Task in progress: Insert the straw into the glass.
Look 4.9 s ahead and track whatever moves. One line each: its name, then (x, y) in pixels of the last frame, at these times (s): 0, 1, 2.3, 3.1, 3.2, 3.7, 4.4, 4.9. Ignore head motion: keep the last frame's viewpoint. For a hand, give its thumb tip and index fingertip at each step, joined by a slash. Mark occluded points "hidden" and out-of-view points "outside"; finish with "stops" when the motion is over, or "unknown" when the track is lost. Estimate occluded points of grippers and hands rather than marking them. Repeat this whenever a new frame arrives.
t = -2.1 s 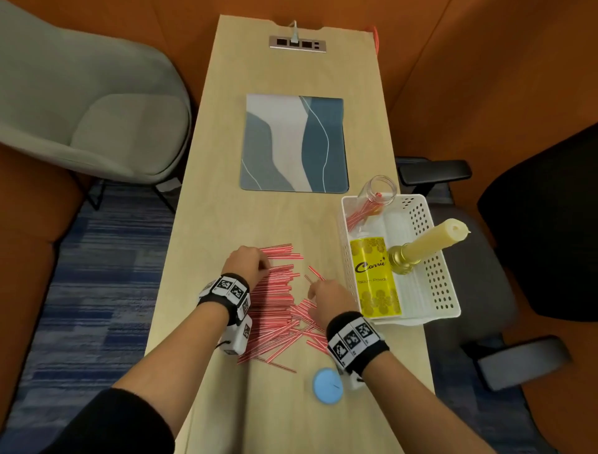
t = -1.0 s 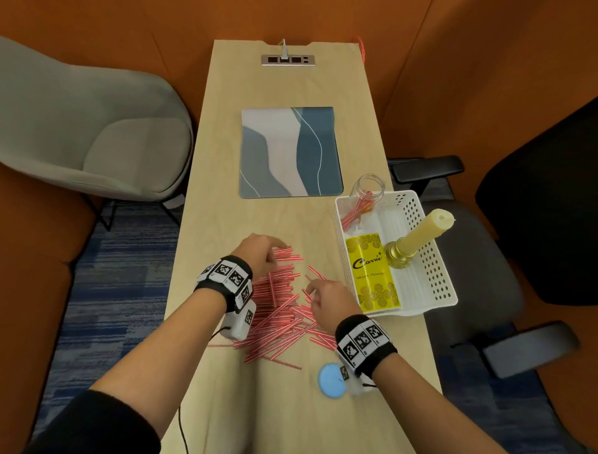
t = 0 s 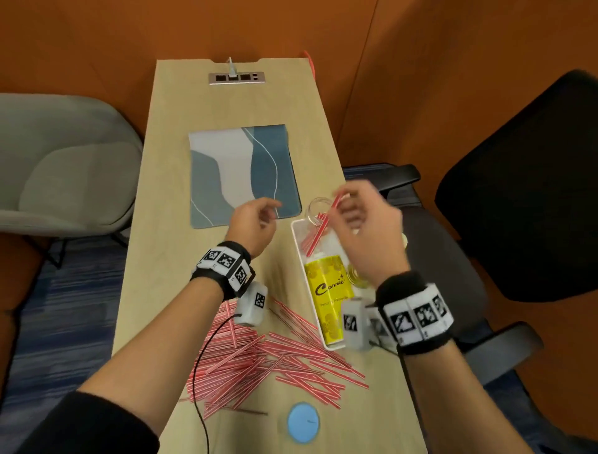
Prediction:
red striped straw: hidden hidden (298, 340) (327, 201) hidden hidden hidden hidden
left hand: (270, 221)/(281, 209) (215, 303)/(227, 291) (344, 172)/(349, 171) (241, 291)/(240, 278) (236, 300)/(237, 286) (231, 305)/(232, 306) (224, 302)/(232, 297) (238, 311)/(237, 309)
right hand: (331, 213)/(333, 198) (294, 322)/(284, 308) (302, 341)/(299, 338) (335, 191)/(335, 177) (330, 199)/(339, 174) (296, 333)/(284, 319) (281, 340)/(278, 342) (277, 296)/(271, 285)

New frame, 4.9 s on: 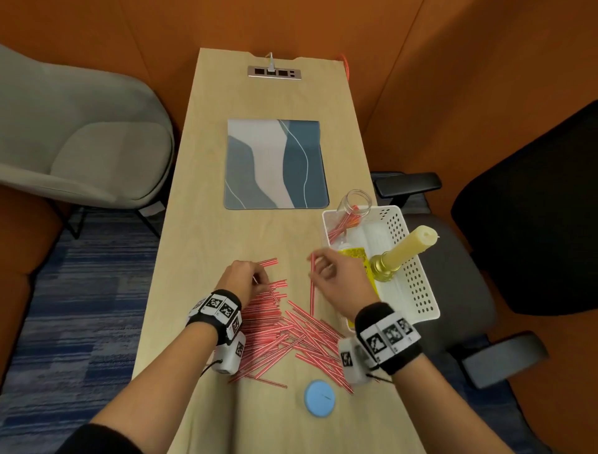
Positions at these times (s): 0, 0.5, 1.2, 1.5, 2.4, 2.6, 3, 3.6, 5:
red striped straw: (312, 285) (369, 190) hidden hidden hidden hidden hidden hidden hidden
red striped straw: hidden (300, 205) (366, 278) (391, 306) stops
red striped straw: hidden hidden hidden hidden (324, 277) (369, 197) (356, 202) hidden hidden
red striped straw: hidden hidden hidden hidden hidden hidden (277, 267) (371, 179) hidden
left hand: (267, 288)/(266, 286) (308, 201)/(309, 199) (328, 219)/(329, 207) (265, 304)/(264, 294) (256, 298)/(260, 298) (260, 305)/(259, 301) (289, 270)/(283, 265) (384, 182)/(376, 175) (266, 292)/(268, 291)
right hand: (313, 274)/(308, 263) (376, 177)/(378, 167) (309, 325)/(303, 318) (310, 332)/(305, 321) (327, 283)/(321, 272) (364, 204)/(369, 193) (364, 193)/(372, 176) (307, 340)/(304, 322) (363, 206)/(365, 203)

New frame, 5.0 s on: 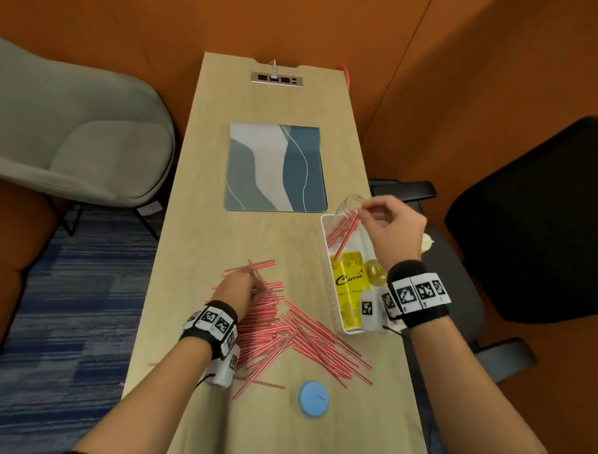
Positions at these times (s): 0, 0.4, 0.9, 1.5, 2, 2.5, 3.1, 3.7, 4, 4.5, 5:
red striped straw: (347, 236) (366, 195) hidden hidden hidden hidden hidden hidden hidden hidden hidden
red striped straw: hidden (307, 198) (366, 196) hidden hidden hidden hidden hidden hidden hidden hidden
red striped straw: hidden hidden hidden hidden hidden hidden hidden hidden hidden (302, 309) (391, 184)
left hand: (264, 292)/(265, 291) (310, 200)/(309, 196) (372, 195)/(372, 187) (264, 301)/(261, 294) (258, 302)/(258, 299) (267, 294)/(263, 293) (354, 178)/(347, 173) (329, 221)/(326, 208) (267, 293)/(266, 283) (256, 305)/(255, 302) (270, 271)/(270, 272)
right hand: (362, 210)/(363, 207) (385, 178)/(382, 174) (315, 305)/(309, 305) (309, 326)/(299, 320) (303, 316)/(300, 315) (397, 170)/(400, 166) (337, 254)/(335, 255) (311, 326)/(306, 324) (310, 326)/(302, 322) (306, 315)/(304, 319) (392, 182)/(389, 180)

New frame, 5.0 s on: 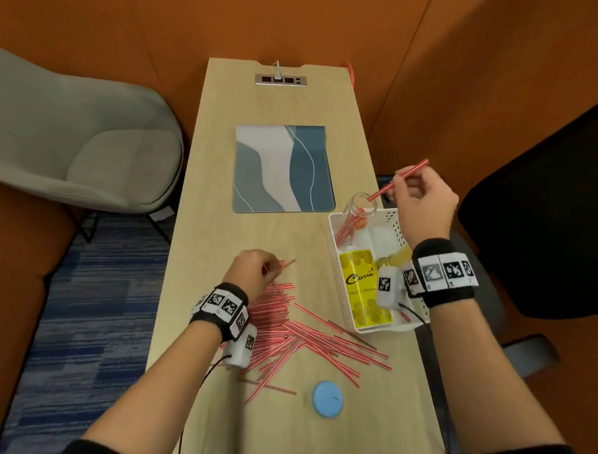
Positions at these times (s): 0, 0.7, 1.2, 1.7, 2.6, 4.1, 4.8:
red striped straw: (283, 265) (381, 182) hidden hidden hidden hidden hidden
red striped straw: hidden hidden hidden (301, 321) (372, 195) hidden hidden
left hand: (279, 271)/(279, 272) (385, 177)/(383, 176) (285, 261)/(291, 257) (265, 309)/(263, 304) (300, 231)/(299, 231) (271, 323)/(267, 311) (268, 308)/(267, 303)
right hand: (399, 178)/(396, 176) (344, 272)/(343, 272) (309, 334)/(304, 320) (303, 323)/(302, 322) (381, 184)/(383, 175) (311, 321)/(308, 319) (344, 239)/(345, 235)

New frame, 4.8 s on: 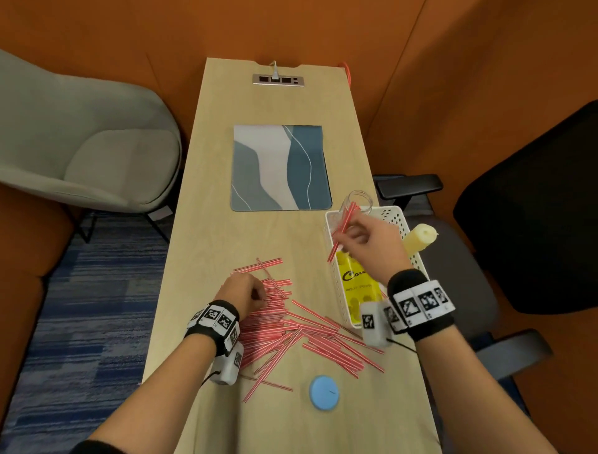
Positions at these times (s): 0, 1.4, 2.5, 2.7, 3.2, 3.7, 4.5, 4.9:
red striped straw: hidden hidden (337, 254) (393, 174) hidden hidden hidden hidden
red striped straw: hidden hidden (271, 264) (288, 226) (373, 165) hidden hidden hidden
left hand: (266, 305)/(265, 301) (278, 281)/(280, 280) (267, 270)/(269, 271) (293, 217)/(295, 216) (376, 154)/(378, 150) (297, 241)/(309, 240) (260, 319)/(261, 319) (261, 323)/(261, 318)
right hand: (338, 236)/(340, 232) (307, 331)/(303, 321) (336, 257)/(337, 253) (391, 177)/(395, 174) (362, 230)/(361, 226) (305, 332)/(303, 315) (308, 336)/(304, 327) (318, 336)/(314, 334)

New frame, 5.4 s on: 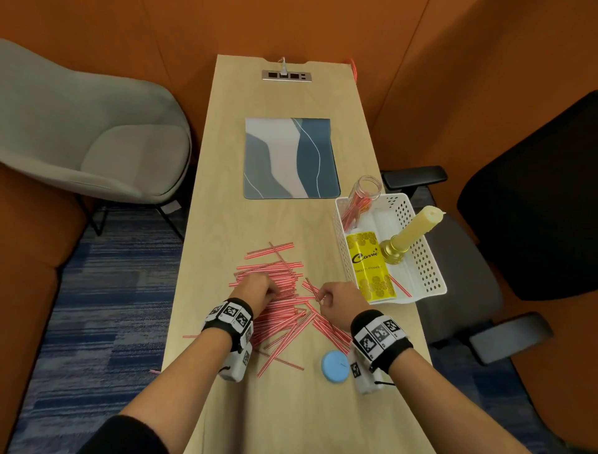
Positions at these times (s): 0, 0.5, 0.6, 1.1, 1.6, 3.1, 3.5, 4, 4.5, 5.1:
red striped straw: (314, 292) (416, 149) (409, 145) hidden hidden hidden hidden hidden hidden hidden
red striped straw: hidden (309, 219) (320, 194) (376, 140) hidden hidden hidden hidden hidden hidden
red striped straw: hidden hidden hidden hidden hidden hidden (306, 192) (388, 152) hidden hidden
left hand: (275, 290)/(279, 288) (313, 220)/(311, 217) (324, 196)/(322, 192) (379, 140)/(378, 135) (357, 198)/(356, 179) (284, 273)/(289, 273) (305, 201)/(306, 196) (386, 155)/(384, 150) (315, 206)/(322, 204) (282, 289)/(282, 287)
right hand: (329, 302)/(318, 301) (412, 154)/(417, 148) (406, 150)/(410, 143) (347, 248)/(341, 240) (320, 320)/(316, 300) (397, 146)/(393, 146) (377, 178)/(382, 170) (319, 318)/(315, 306) (323, 305)/(319, 304) (320, 294)/(319, 291)

